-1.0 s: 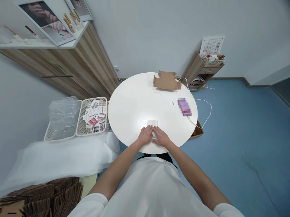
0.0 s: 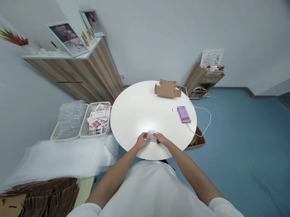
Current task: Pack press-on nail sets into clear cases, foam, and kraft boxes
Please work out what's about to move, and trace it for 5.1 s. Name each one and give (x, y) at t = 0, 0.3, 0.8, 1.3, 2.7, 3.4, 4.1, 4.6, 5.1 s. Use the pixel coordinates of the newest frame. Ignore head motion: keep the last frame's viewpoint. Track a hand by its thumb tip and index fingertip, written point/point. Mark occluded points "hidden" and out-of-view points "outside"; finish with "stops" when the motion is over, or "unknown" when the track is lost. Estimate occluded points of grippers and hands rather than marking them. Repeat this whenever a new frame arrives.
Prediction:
white foam-wrapped nail case: (152, 136) (151, 135) (151, 134) (151, 135) (119, 120) stops
folding kraft mailer box: (10, 206) (10, 206) (10, 206) (10, 206) (10, 206) (10, 206) outside outside outside
left hand: (150, 139)/(149, 135) (148, 137)/(148, 135) (146, 139)/(143, 137) (147, 138)/(147, 136) (117, 130)/(115, 124) (91, 166)/(89, 158) outside outside outside
right hand: (154, 135)/(154, 138) (156, 135)/(157, 132) (159, 138)/(158, 135) (156, 135)/(156, 135) (125, 125)/(127, 123) (104, 147)/(104, 146) (15, 199)/(9, 202) outside outside

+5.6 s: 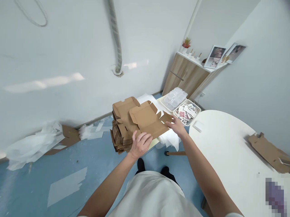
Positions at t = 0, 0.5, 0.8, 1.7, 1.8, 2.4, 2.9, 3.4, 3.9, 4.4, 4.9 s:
folding kraft mailer box: (150, 121) (199, 131) (216, 158) (215, 161) (216, 162) (213, 161) (214, 161) (209, 159) (207, 158) (207, 159) (204, 158)
left hand: (149, 141)/(152, 139) (189, 151)/(176, 132) (209, 158)/(200, 146) (210, 159)/(208, 147) (211, 165)/(215, 154) (210, 161)/(215, 163) (210, 164)/(223, 158) (205, 157)/(202, 142) (205, 157)/(203, 149) (205, 154)/(203, 149) (202, 152)/(202, 151)
right hand: (166, 122)/(167, 115) (228, 145)/(230, 139) (248, 182)/(250, 179) (243, 192)/(241, 190) (247, 190)/(248, 192) (238, 165)/(236, 165) (236, 170)/(245, 166) (216, 176)/(226, 164) (211, 174)/(222, 163) (210, 176)/(220, 162) (210, 179)/(219, 163)

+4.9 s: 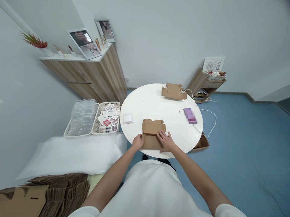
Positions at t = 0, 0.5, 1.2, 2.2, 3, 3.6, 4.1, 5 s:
folding kraft mailer box: (152, 136) (153, 136) (153, 136) (153, 135) (159, 133) (163, 128) (163, 129) (162, 125)
left hand: (143, 139)/(143, 137) (143, 139)/(144, 130) (147, 150)/(146, 132) (151, 151)/(146, 133) (158, 150)/(151, 131) (163, 139)/(155, 124) (159, 138)/(150, 129) (127, 122)/(125, 119)
right hand: (160, 153)/(157, 134) (159, 152)/(156, 134) (161, 148)/(163, 132) (163, 139)/(164, 134) (170, 138)/(170, 136) (172, 133)/(173, 130) (171, 133)/(173, 128) (132, 122)/(132, 118)

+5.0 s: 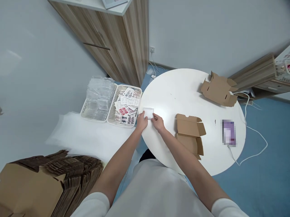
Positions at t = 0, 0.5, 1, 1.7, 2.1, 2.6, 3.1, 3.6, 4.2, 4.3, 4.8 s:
white foam-wrapped nail case: (148, 113) (154, 117) (189, 139) (183, 139) (185, 140) (182, 138) (182, 138) (182, 138) (182, 138) (182, 138) hidden
left hand: (146, 117)/(144, 111) (151, 121)/(149, 116) (190, 149)/(187, 139) (190, 151)/(184, 142) (191, 154)/(187, 140) (180, 152)/(183, 138) (181, 151)/(179, 129) (181, 149)/(173, 130) (180, 149)/(178, 132) (180, 149)/(178, 132) (181, 149)/(181, 132)
right hand: (152, 119)/(153, 113) (161, 123)/(160, 119) (199, 149)/(197, 144) (193, 149)/(191, 146) (202, 152)/(198, 146) (197, 155)/(199, 142) (201, 146)/(209, 131) (205, 136)/(203, 130) (205, 144)/(201, 139) (205, 145)/(200, 138) (205, 150)/(200, 138)

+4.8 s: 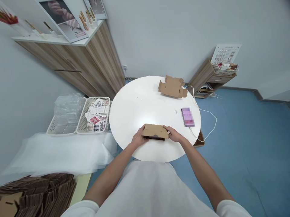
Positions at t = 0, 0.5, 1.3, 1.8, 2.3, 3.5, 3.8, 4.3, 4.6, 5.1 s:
left hand: (149, 140)/(146, 125) (146, 141)/(146, 128) (146, 143)/(146, 128) (146, 133)/(147, 130) (147, 132)/(146, 130) (143, 137)/(145, 131) (143, 136)/(144, 131) (142, 134)/(145, 129) stops
right hand: (169, 136)/(163, 126) (164, 135)/(165, 127) (166, 140)/(164, 129) (166, 132)/(164, 128) (167, 127)/(167, 132) (166, 129)/(163, 128) (166, 128)/(162, 126) (166, 130)/(162, 126) stops

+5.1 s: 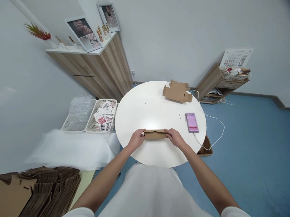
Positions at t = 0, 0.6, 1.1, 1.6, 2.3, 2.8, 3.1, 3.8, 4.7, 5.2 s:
folding kraft mailer box: (155, 134) (155, 135) (158, 133) (160, 142) (162, 142) (189, 152) (223, 165) (225, 150) hidden hidden
left hand: (145, 137)/(146, 131) (145, 136)/(144, 131) (149, 139)/(148, 132) (153, 149)/(151, 144) (153, 149)/(152, 146) (180, 158)/(178, 151) (215, 167)/(213, 160) (225, 167)/(220, 162) (123, 159)/(122, 153) (109, 163)/(108, 156)
right hand: (168, 134)/(164, 130) (167, 136)/(166, 131) (170, 139)/(169, 132) (171, 150)/(173, 146) (170, 151)/(172, 148) (200, 167)/(201, 163) (236, 181)/(234, 180) (232, 170)/(232, 167) (136, 157)/(135, 152) (126, 148)/(125, 146)

